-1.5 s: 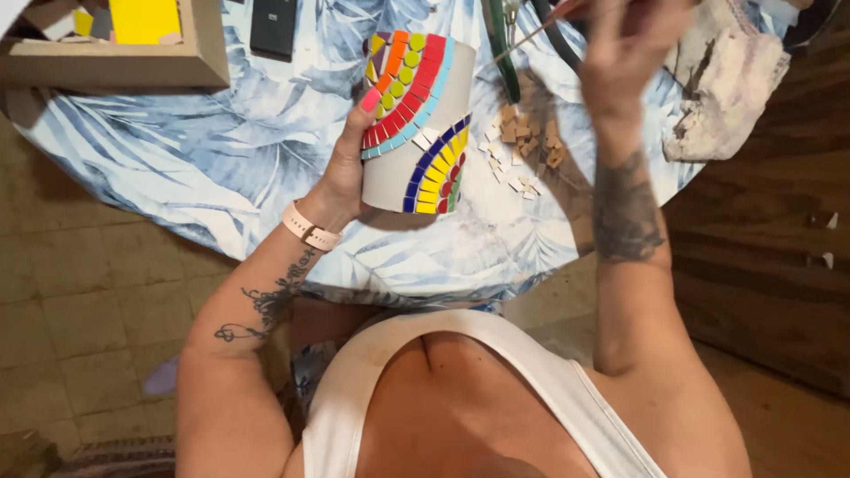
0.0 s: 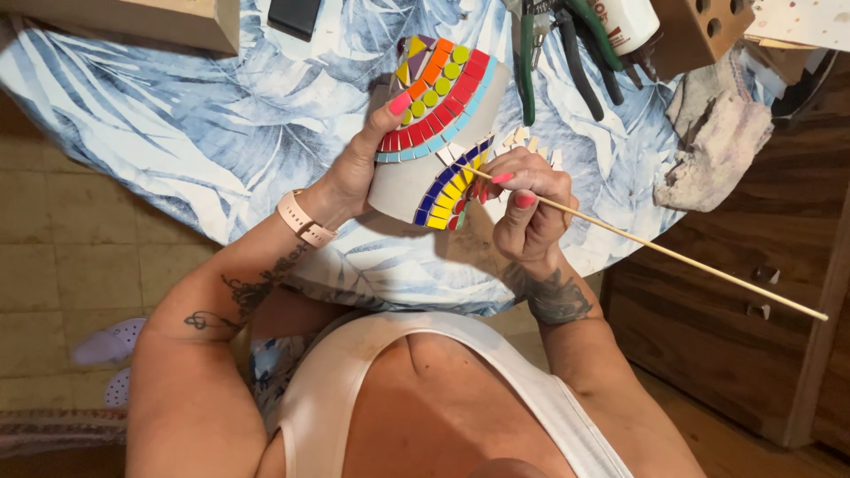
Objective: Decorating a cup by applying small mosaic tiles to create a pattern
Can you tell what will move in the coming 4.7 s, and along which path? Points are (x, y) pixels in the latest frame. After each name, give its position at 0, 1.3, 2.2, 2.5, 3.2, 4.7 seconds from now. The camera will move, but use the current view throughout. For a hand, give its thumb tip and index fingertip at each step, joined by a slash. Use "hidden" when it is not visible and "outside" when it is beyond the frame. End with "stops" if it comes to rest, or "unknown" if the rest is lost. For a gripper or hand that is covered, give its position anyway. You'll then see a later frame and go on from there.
long wooden skewer: (644, 242) (645, 234) (641, 237) (644, 236) (664, 231) (654, 249)
left hand: (397, 112)/(442, 106) (401, 108)/(456, 109) (396, 113)/(455, 105) (397, 113)/(443, 107) (410, 102)/(450, 110) (410, 100)/(447, 110)

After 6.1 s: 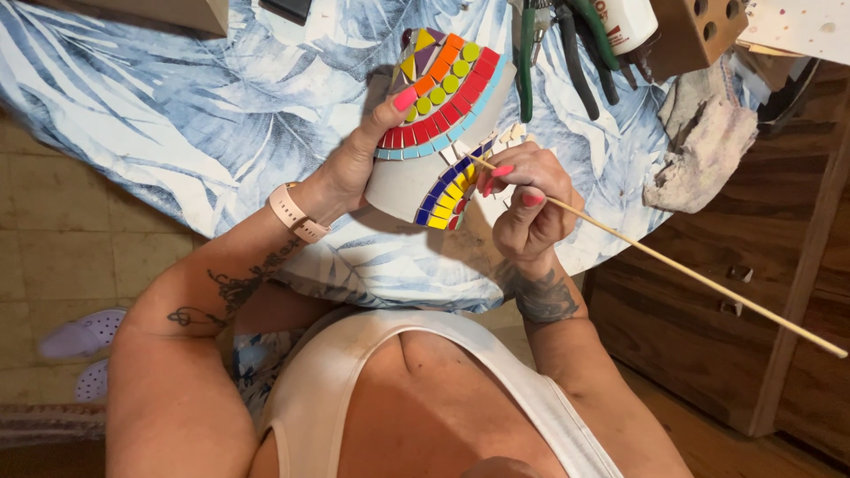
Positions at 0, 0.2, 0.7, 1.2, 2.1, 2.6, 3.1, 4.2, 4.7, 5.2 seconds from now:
mosaic-decorated cup: (436, 129) (435, 130) (440, 129) (444, 124) (450, 150) (447, 145) (449, 140) (448, 161) (436, 161) (436, 151)
long wooden skewer: (656, 255) (661, 250) (682, 96) (633, 128) (662, 171) stops
small white mosaic tile: hidden hidden hidden hidden hidden hidden hidden (546, 151) (530, 61) (533, 2)
left hand: (416, 93)/(450, 107) (415, 92)/(448, 104) (406, 103)/(469, 115) (405, 105)/(450, 85) (420, 126)/(467, 130) (402, 121)/(466, 128) (408, 116)/(450, 107) (429, 117)/(472, 134) (414, 115)/(464, 131) (401, 117)/(461, 120)
right hand: (535, 194)/(502, 175) (547, 192)/(510, 171) (609, 146)/(592, 169) (594, 200)/(602, 226) (634, 192)/(614, 186) (625, 197)/(606, 190) (570, 187)/(562, 189) (569, 146)/(559, 150) (540, 65)/(529, 61) (542, 6)/outside

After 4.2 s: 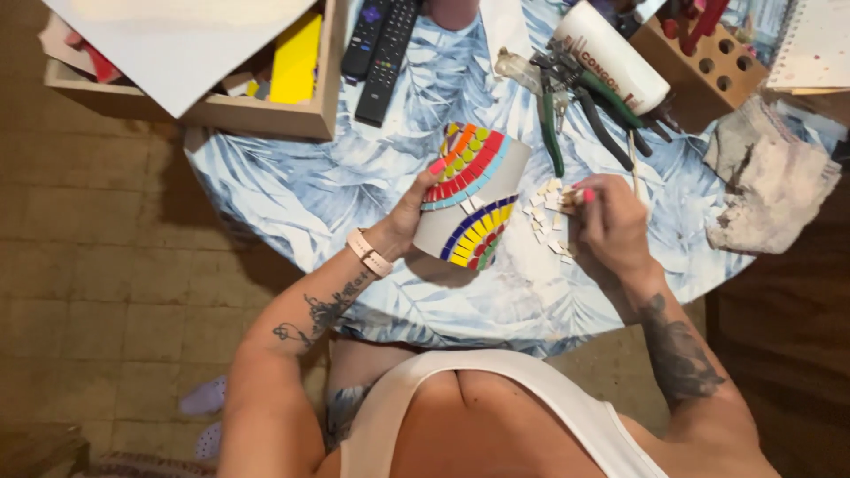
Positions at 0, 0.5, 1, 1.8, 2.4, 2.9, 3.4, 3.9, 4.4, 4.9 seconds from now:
mosaic-decorated cup: (471, 195) (463, 196) (469, 197) (467, 196) (469, 197) (466, 198) (462, 194) (449, 174) stops
small white mosaic tile: (571, 195) (547, 130) (518, 85) (511, 88) (521, 82) (520, 82) (514, 99) (506, 92) (488, 148) (467, 165)
left hand: (450, 163)/(491, 177) (440, 162)/(486, 176) (437, 170)/(491, 175) (438, 169)/(490, 171) (439, 166)/(495, 176) (439, 169)/(488, 172) (432, 165)/(486, 169) (409, 155)/(465, 143) stops
right hand: (591, 188)/(583, 194) (554, 131)/(547, 130) (523, 85)/(519, 73) (509, 98)/(503, 77) (520, 95)/(530, 82) (508, 104)/(539, 67) (504, 103)/(511, 88) (511, 96)/(512, 81) (488, 157)/(491, 138) (477, 166)/(477, 153)

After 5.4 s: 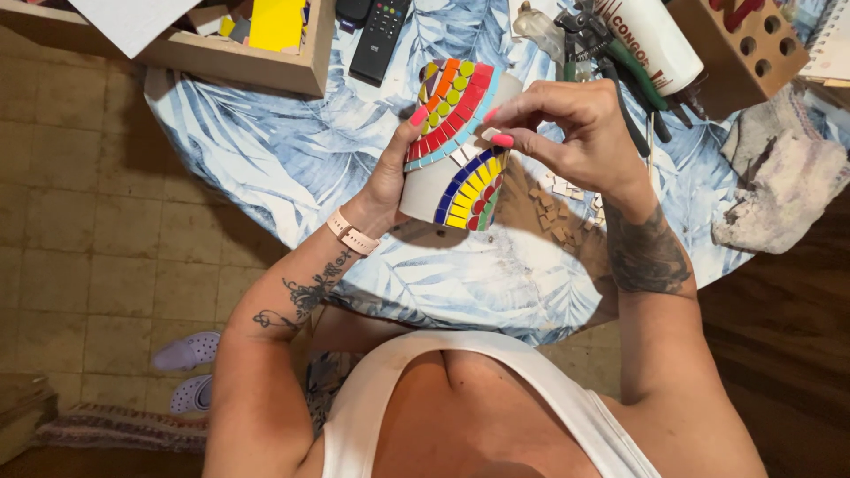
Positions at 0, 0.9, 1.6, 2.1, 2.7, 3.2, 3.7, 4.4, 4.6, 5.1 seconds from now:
right hand: (492, 138)/(492, 123) (488, 146)/(478, 126) (499, 141)/(497, 128) (493, 150)/(497, 130) (509, 152)/(503, 140) (503, 145)/(499, 138) (509, 157)/(500, 147) (507, 147)/(498, 136) (501, 142)/(497, 131) (494, 144)/(495, 128)

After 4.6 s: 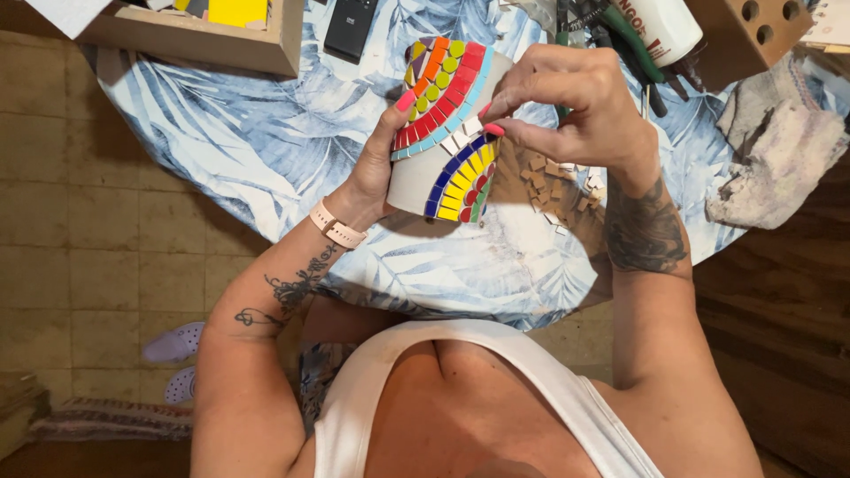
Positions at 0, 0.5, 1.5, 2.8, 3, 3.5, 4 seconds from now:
left hand: (403, 107)/(468, 100) (404, 108)/(467, 100) (414, 81)/(468, 103) stops
right hand: (491, 124)/(486, 111) (484, 126)/(484, 109) (481, 115)/(483, 105) (494, 107)/(472, 109) (490, 110)/(475, 103) (482, 113)/(484, 104) (482, 114)/(487, 106)

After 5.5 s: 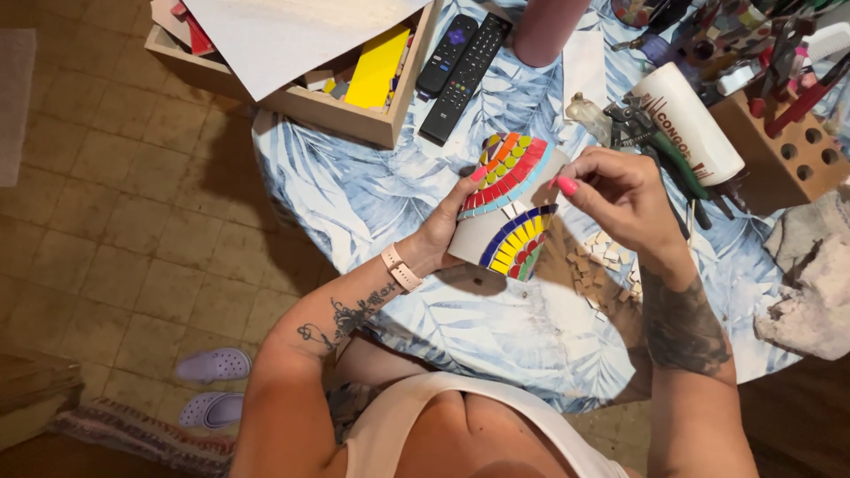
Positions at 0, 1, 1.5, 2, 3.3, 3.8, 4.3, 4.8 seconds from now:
small white mosaic tile: (559, 179) (550, 199) (533, 210) (524, 214) (565, 164) (601, 160) (585, 169) (576, 154)
left hand: (493, 161)/(532, 188) (474, 173)/(522, 178) (469, 178)/(517, 178) (471, 178)/(513, 180) (472, 179)/(519, 182) stops
right hand: (552, 186)/(552, 190) (558, 203)/(550, 189) (544, 215)/(531, 203) (540, 220)/(524, 207) (576, 165)/(561, 170) (599, 171)/(598, 143) (590, 161)/(587, 149) (603, 153)/(583, 136)

